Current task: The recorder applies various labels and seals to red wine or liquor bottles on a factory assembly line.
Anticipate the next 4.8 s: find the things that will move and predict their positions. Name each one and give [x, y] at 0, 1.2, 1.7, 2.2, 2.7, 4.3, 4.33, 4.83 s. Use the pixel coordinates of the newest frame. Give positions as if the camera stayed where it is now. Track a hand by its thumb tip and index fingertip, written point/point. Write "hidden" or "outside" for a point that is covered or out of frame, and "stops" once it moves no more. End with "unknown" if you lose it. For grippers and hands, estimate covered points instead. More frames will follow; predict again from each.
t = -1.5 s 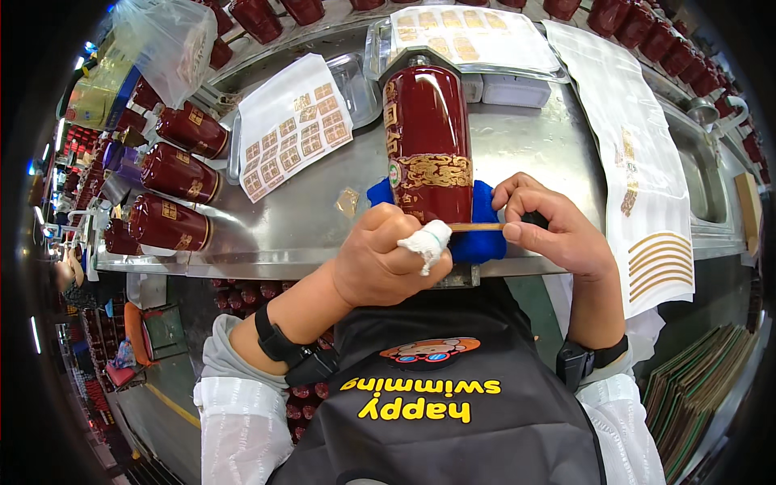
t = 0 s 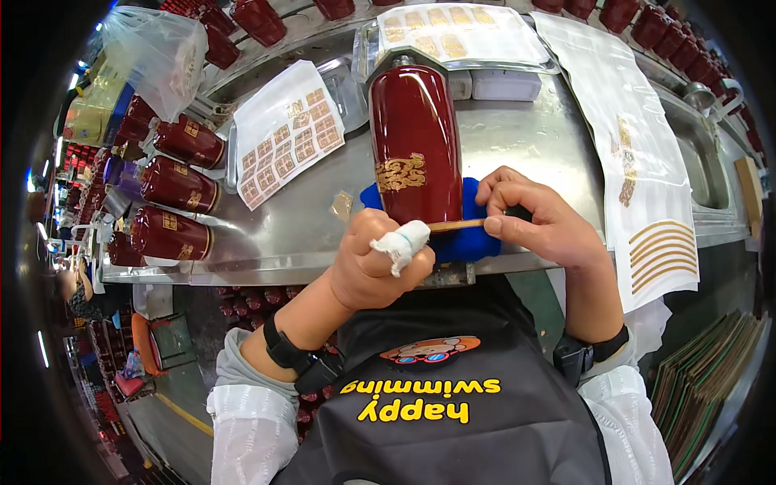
green squeegee: [519, 213] [510, 219] [507, 220] [504, 219] [507, 222] [479, 257] stops
thin gold strip decal: [456, 224] [449, 228] [446, 229] [454, 228] [454, 226] [436, 228] stops
left hand: [414, 251]/[425, 256] [420, 256]/[426, 257] [417, 258]/[425, 261] [428, 255]/[439, 254] [421, 259]/[439, 261] [428, 222]/[406, 201] [428, 222]/[406, 202] [423, 225]/[393, 196]
right hand: [488, 229]/[501, 227] [478, 233]/[490, 230] [471, 233]/[481, 228] [469, 234]/[477, 229] [476, 231]/[477, 222] [476, 241]/[468, 223] stops

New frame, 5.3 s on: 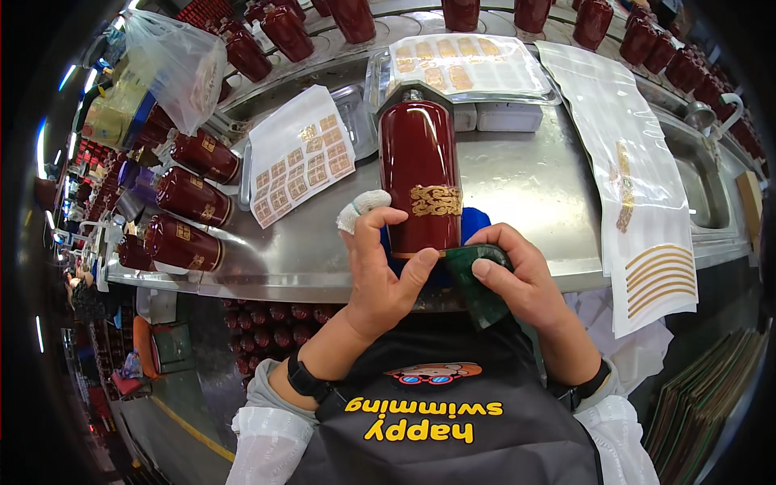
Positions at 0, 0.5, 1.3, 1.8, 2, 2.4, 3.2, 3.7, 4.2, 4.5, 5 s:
green squeegee: [479, 283] [478, 283] [478, 282] [450, 262] [487, 258] [484, 261] [471, 257] [469, 259] [477, 258] [475, 259] [564, 186]
thin gold strip decal: [422, 255] [421, 254] [428, 253] [436, 249] [438, 248] [434, 249] [424, 252] [417, 254] [428, 254] [427, 254] [421, 258]
left hand: [433, 252]/[399, 216] [430, 251]/[395, 213] [412, 285]/[428, 284] [395, 280]/[417, 273] [397, 277]/[414, 273] [423, 275]/[437, 276] [436, 257]/[405, 190] [437, 260]/[397, 184] [441, 256]/[409, 179] [444, 257]/[390, 177] [322, 167]/[318, 156]

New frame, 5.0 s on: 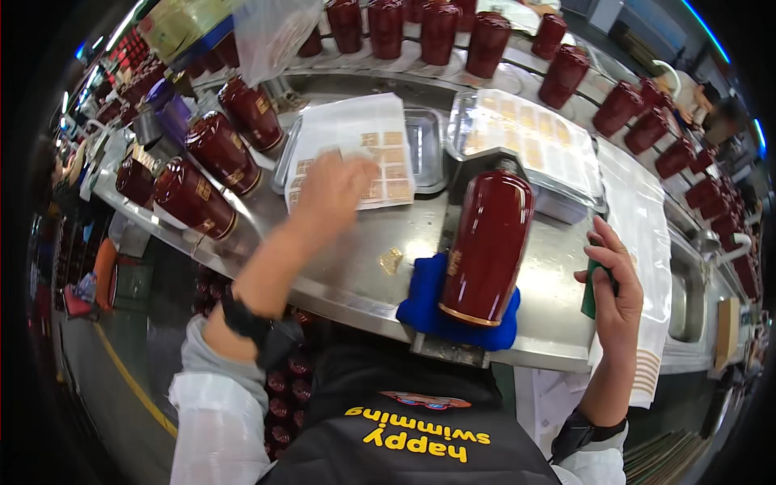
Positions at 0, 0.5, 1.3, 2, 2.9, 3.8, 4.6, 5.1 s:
green squeegee: [594, 289] [591, 275] [574, 243] hidden [539, 234] [557, 245] [508, 293] [509, 289]
square gold character decal: [393, 138] [390, 125] [502, 211] [494, 226] [495, 228] [497, 222] [497, 223] [497, 217]
left hand: [378, 184]/[373, 169] [385, 124]/[374, 95] [477, 208]/[472, 194] [455, 224]/[447, 205] [483, 211]/[463, 182] [493, 212]/[469, 181] [494, 219]/[466, 181] [493, 214]/[463, 177]
right hand: [600, 271]/[587, 249] [597, 260]/[584, 239] [550, 245]/[553, 216] [506, 233]/[516, 225] [509, 224]/[523, 223] [552, 227]/[558, 207] [519, 268]/[519, 263] [518, 263]/[520, 259]

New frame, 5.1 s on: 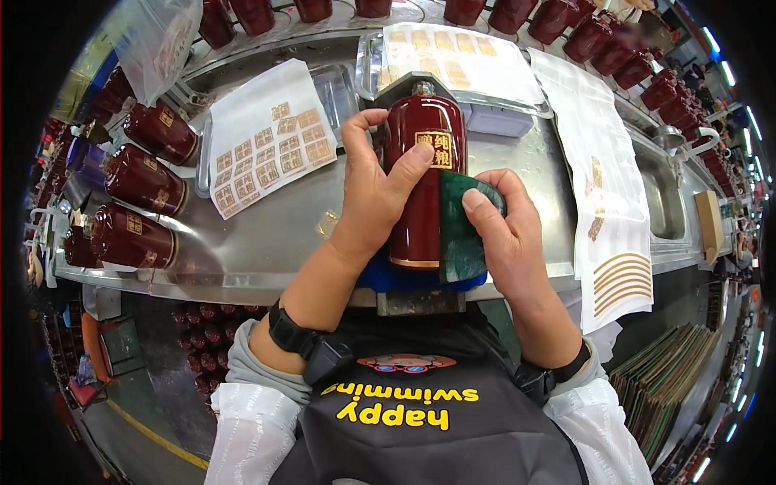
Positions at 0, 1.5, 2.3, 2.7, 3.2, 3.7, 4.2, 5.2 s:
red glossy bottle: [424, 178] [416, 184] [425, 179] [422, 194] [420, 185] [418, 183] [417, 186] [417, 191]
green squeegee: [466, 224] [466, 165] [436, 149] [418, 141] [453, 220] [481, 143] [471, 144] [471, 131]
thin gold strip decal: [415, 263] [417, 268] [424, 263] [422, 268] [420, 269] [418, 265] [418, 270] [419, 278]
square gold character decal: [434, 150] [420, 166] [432, 153] [430, 156] [427, 159] [424, 153] [423, 162] [422, 167]
left hand: [425, 148]/[385, 118] [407, 154]/[379, 124] [411, 142]/[387, 114] [405, 168]/[383, 126] [385, 171]/[378, 137] [420, 154]/[385, 114] [408, 138]/[389, 118] [419, 91]/[428, 107]
right hand: [467, 194]/[469, 189] [454, 150]/[453, 134] [480, 180]/[446, 138] [433, 135]/[429, 104] [447, 218]/[434, 200] [472, 129]/[475, 112] [466, 144]/[466, 124] [449, 157]/[447, 133]

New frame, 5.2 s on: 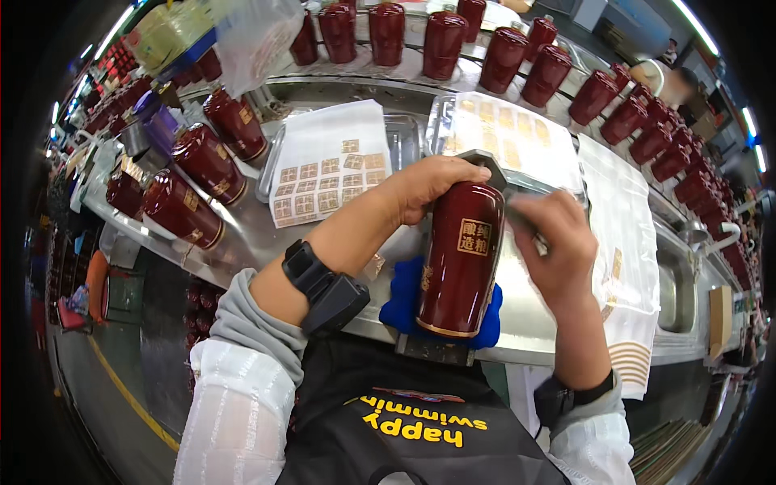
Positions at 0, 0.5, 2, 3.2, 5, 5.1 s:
red glossy bottle: [462, 255] [339, 156] [209, 204] stops
red glossy bottle: hidden hidden [531, 41] [449, 236] stops
green squeegee: [524, 222] [575, 272] hidden hidden hidden hidden
thin gold strip decal: [446, 331] hidden hidden [248, 236] stops
square gold character decal: [474, 238] [357, 162] hidden [220, 198] stops
left hand: [488, 170]/[492, 184] [285, 90]/[297, 90] [262, 214]/[250, 185] [430, 296]/[407, 207] [335, 206]/[352, 186] [336, 209]/[350, 185]
right hand: [501, 238]/[505, 220] [580, 266]/[582, 249] [544, 11]/[557, 15] [495, 237]/[496, 207] [553, 153]/[557, 147] [556, 159]/[569, 153]

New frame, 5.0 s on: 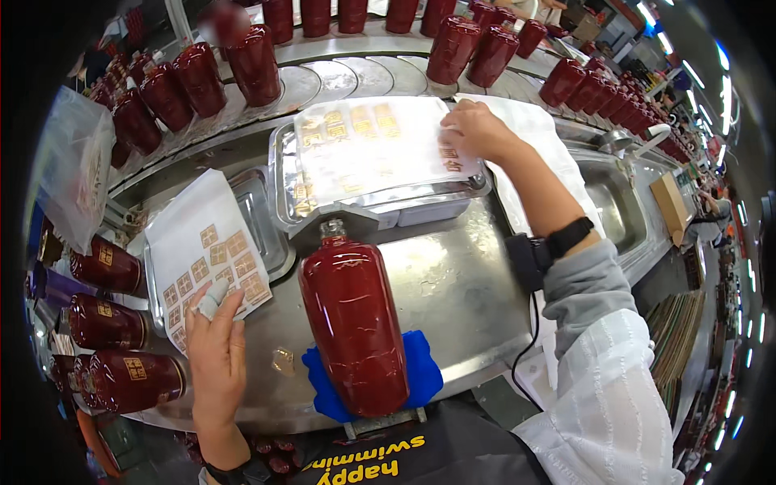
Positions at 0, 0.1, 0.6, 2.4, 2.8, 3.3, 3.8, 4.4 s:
tall gold lettering decal: [451, 155] [456, 156] hidden [352, 307] stops
left hand: [233, 330]/[236, 299] [236, 330]/[234, 296] [251, 328]/[250, 299] [352, 331]/[303, 264] [348, 330]/[302, 263] [348, 328]/[299, 260] [351, 329]/[298, 260] [354, 331]/[304, 263]
right hand: [448, 138]/[451, 128] [453, 141]/[466, 127] [438, 122]/[441, 117] [343, 281]/[355, 265] unknown

